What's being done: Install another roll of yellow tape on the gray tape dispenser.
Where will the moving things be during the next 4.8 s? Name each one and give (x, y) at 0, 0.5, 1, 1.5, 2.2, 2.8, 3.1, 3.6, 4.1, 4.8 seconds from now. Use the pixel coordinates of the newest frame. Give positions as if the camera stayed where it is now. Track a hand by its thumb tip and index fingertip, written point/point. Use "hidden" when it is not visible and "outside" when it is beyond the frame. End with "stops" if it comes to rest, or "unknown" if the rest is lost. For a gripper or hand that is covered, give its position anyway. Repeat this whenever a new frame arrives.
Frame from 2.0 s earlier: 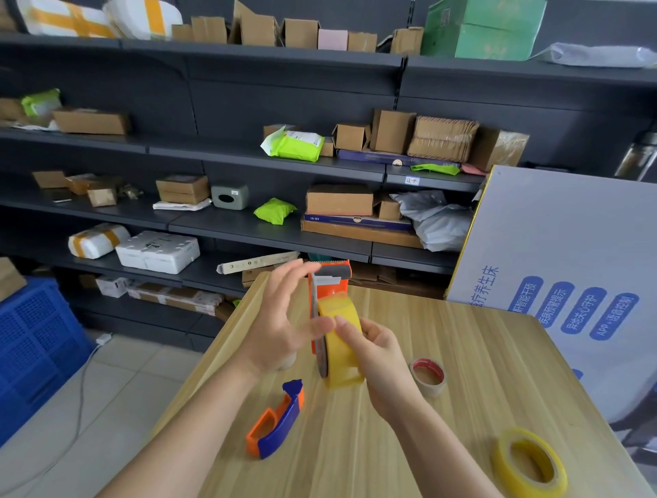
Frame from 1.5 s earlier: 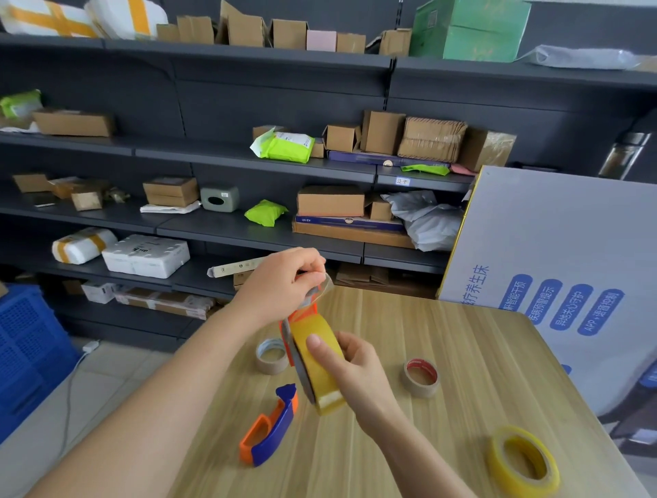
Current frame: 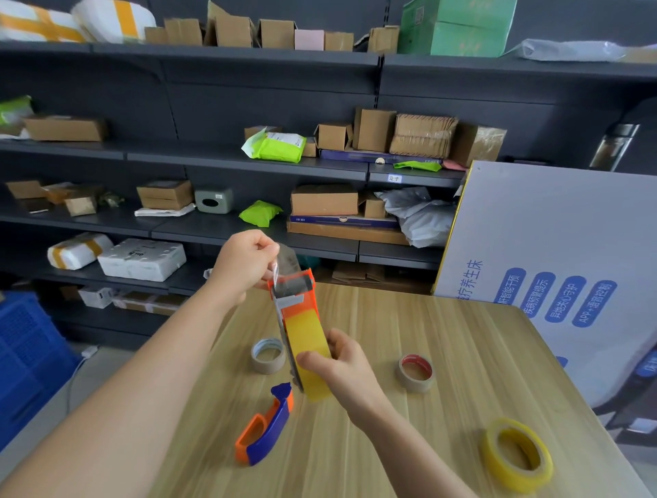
gray and orange tape dispenser with yellow tape: (302, 332) (298, 356) (300, 353) (309, 337) (316, 322) (312, 325) (312, 336) (309, 335) (307, 331) (324, 340)
left hand: (271, 247)/(275, 256) (271, 246)/(275, 247) (259, 230)/(262, 232) (258, 216)/(264, 217) (267, 212)/(272, 214) (266, 220)/(271, 222) (259, 218)/(265, 219) (234, 224)/(243, 217) (210, 219)/(220, 212) (218, 264)/(232, 261)
right hand: (295, 355)/(301, 346) (302, 361)/(303, 360) (309, 331)/(309, 363) (314, 321)/(314, 343) (306, 320)/(328, 344) (313, 328)/(327, 335) (311, 312)/(321, 327) (307, 324)/(318, 335) (318, 338)/(321, 337) (343, 325)/(328, 331)

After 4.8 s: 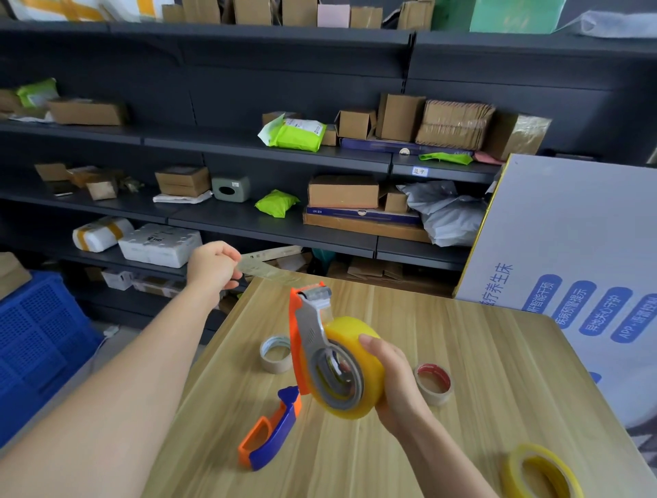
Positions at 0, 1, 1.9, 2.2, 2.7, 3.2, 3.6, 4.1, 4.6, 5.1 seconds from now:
gray and orange tape dispenser with yellow tape: (334, 354) (354, 322) (377, 364) (373, 409) outside outside outside outside outside outside
left hand: (225, 261)/(239, 259) (335, 355)/(345, 355) (362, 398)/(380, 414) (365, 456)/(384, 472) outside outside outside outside outside outside
right hand: (355, 343)/(338, 347) (377, 299)/(365, 306) (400, 345)/(396, 355) (387, 397)/(383, 404) outside outside outside outside outside outside

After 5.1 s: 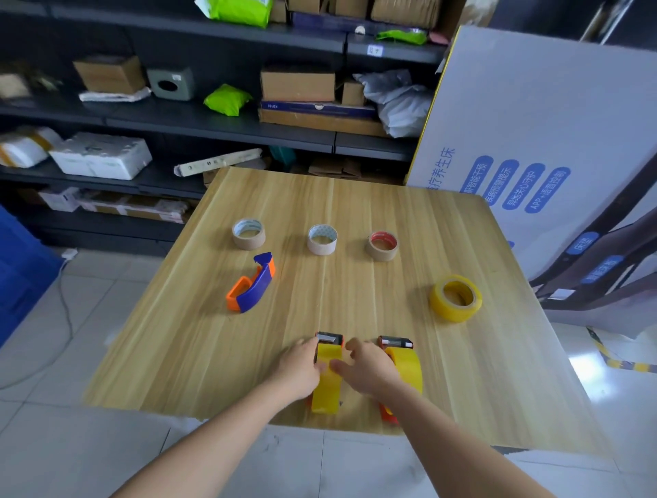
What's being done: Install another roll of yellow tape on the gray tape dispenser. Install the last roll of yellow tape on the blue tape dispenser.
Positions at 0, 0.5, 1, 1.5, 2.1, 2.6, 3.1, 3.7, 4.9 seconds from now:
gray and orange tape dispenser with yellow tape: (326, 375) (326, 348) stops
yellow tape roll: (456, 298) (456, 298) (456, 298) (456, 298) (458, 300) (462, 256) (443, 215) (421, 198) (457, 212)
left hand: (325, 356)/(318, 332) (351, 312)/(350, 301) (396, 271)/(397, 265) (438, 284)/(435, 278) (443, 288)/(437, 283) (463, 234)/(466, 239) (429, 199)/(425, 200) (437, 167)/(419, 159) (454, 171)/(463, 172)
right hand: (331, 357)/(346, 346) (387, 324)/(396, 306) (447, 296)/(455, 284) (464, 300)/(472, 294) (477, 299)/(476, 294) (479, 249)/(476, 240) (460, 202)/(448, 205) (434, 202)/(417, 193) (459, 186)/(446, 202)

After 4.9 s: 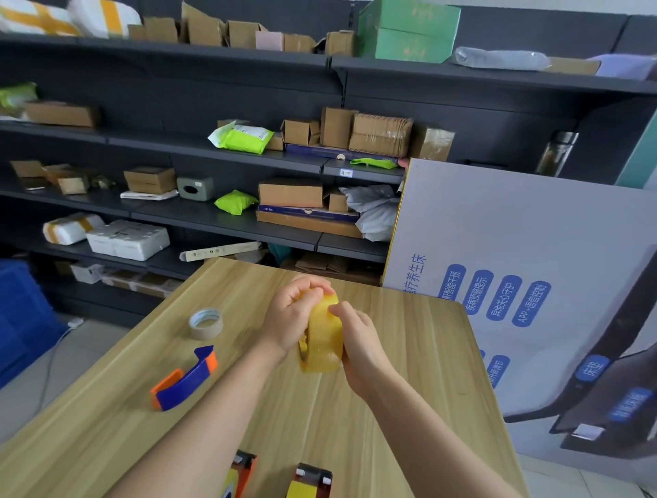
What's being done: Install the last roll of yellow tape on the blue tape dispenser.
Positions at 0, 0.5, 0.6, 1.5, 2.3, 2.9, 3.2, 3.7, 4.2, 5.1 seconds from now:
yellow tape roll: (321, 333) (263, 309) (243, 302) (178, 291) (161, 295) (116, 288) (137, 279) (149, 263) (167, 261) (166, 265)
left hand: (321, 292)/(335, 292) (266, 269)/(272, 273) (247, 269)/(258, 265) (187, 291)/(198, 263) (165, 272)/(185, 263) (129, 257)/(146, 259) (139, 252)/(156, 242) (155, 247)/(159, 238) (162, 243)/(163, 247) (159, 233)/(165, 232)
right hand: (324, 306)/(315, 321) (265, 295)/(262, 307) (253, 289)/(245, 297) (188, 271)/(194, 280) (184, 272)/(184, 286) (166, 251)/(146, 268) (165, 246)/(172, 255) (141, 262)/(149, 271) (158, 270)/(165, 269) (175, 256)/(174, 259)

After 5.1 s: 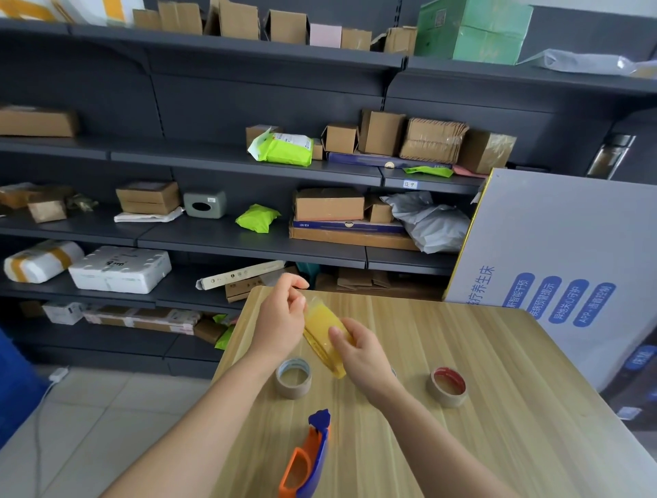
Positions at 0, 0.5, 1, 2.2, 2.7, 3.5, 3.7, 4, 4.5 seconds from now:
yellow tape roll: (326, 338) (331, 367) (328, 401) (290, 409) (286, 432) (287, 453) (293, 466) (297, 473) (305, 469)
blue and orange tape dispenser: (306, 457) (306, 457) (306, 457) (306, 457) (306, 457) (306, 457) (314, 463) (321, 460) (321, 456)
left hand: (296, 293)/(308, 291) (303, 323)/(322, 316) (314, 342)/(315, 344) (250, 382)/(250, 390) (236, 408)/(248, 403) (280, 434)/(286, 418) (286, 446)/(295, 428) (290, 451)/(299, 433) (296, 449)/(301, 429)
right hand: (331, 323)/(330, 327) (338, 327)/(340, 337) (325, 327)/(318, 365) (279, 431)/(287, 414) (287, 459)/(285, 445) (312, 482)/(317, 423) (325, 482)/(322, 443) (349, 476)/(345, 457) (342, 460)/(328, 467)

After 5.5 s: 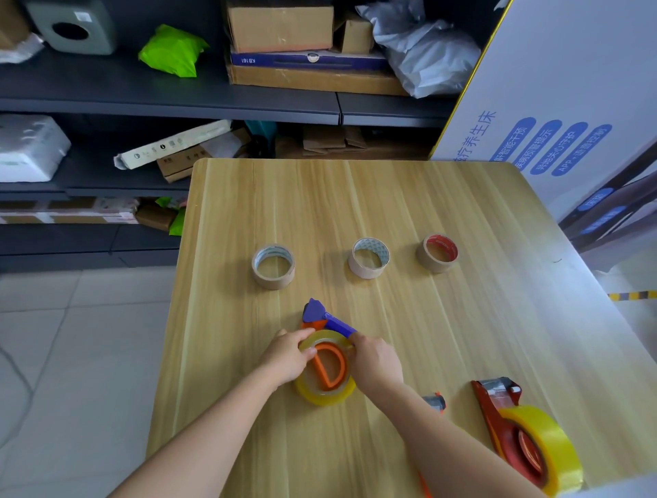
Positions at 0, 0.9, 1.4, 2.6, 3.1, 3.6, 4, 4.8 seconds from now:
yellow tape roll: (325, 368) (303, 332) (295, 292) (301, 263) (304, 284) (294, 287) (285, 288) (294, 282)
blue and orange tape dispenser: (330, 347) (310, 304) (299, 260) (282, 226) (266, 254) (252, 261) (244, 261) (251, 250)
left hand: (315, 343)/(312, 322) (288, 303)/(299, 309) (282, 240)/(289, 242) (265, 144)/(253, 157) (240, 156)/(231, 166) (219, 156)/(205, 171) (222, 124)/(213, 142) (219, 90)/(210, 118)
right hand: (360, 348)/(352, 344) (297, 367)/(300, 336) (290, 283)/(286, 281) (280, 271)/(279, 243) (270, 251)/(281, 248) (261, 262)/(287, 245) (249, 287)/(266, 255) (260, 256)/(268, 251)

